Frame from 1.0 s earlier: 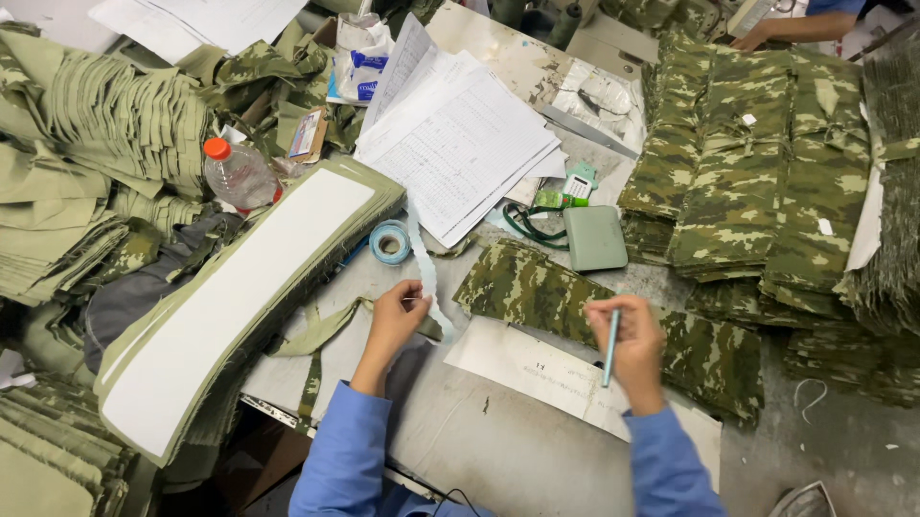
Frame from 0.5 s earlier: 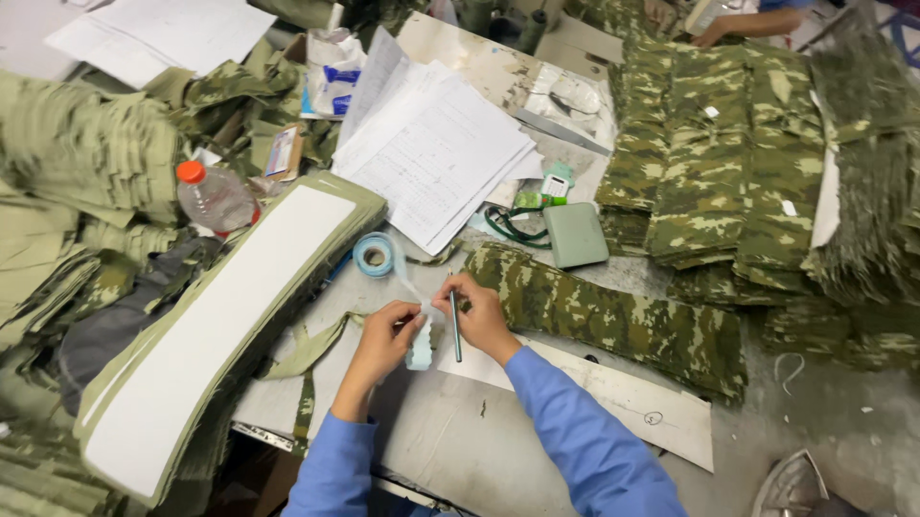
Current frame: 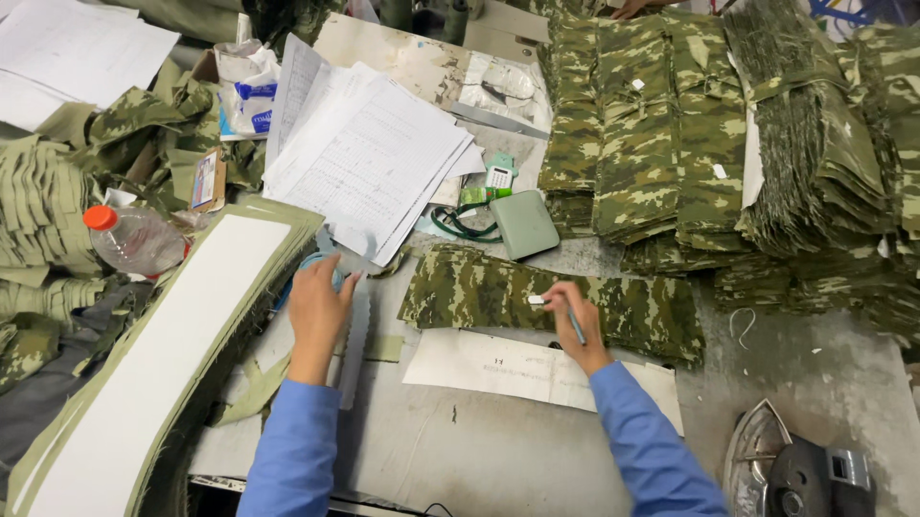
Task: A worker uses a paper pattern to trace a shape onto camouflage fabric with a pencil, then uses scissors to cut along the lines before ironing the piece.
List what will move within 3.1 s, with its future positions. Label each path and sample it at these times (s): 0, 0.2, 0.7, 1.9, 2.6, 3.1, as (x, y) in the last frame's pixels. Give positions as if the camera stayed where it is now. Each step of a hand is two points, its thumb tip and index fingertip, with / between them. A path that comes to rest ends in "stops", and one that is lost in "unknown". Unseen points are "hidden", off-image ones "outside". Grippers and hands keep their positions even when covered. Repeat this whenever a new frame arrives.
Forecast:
light blue pen: (575, 325) (597, 301) (578, 307) (662, 331) (697, 419) hidden
fabric piece with white interfacing: (151, 359) (151, 359) (164, 343) (381, 443) (521, 472) (521, 472)
left hand: (355, 274)/(337, 257) (292, 276)/(270, 267) (168, 364)/(109, 372) (406, 478)/(390, 449) (410, 377)/(392, 351) (419, 355)/(413, 354)
right hand: (558, 296)/(547, 297) (554, 292)/(566, 292) (544, 299)/(554, 308) (644, 315)/(638, 323) (648, 415)/(663, 409) (655, 392)/(672, 380)

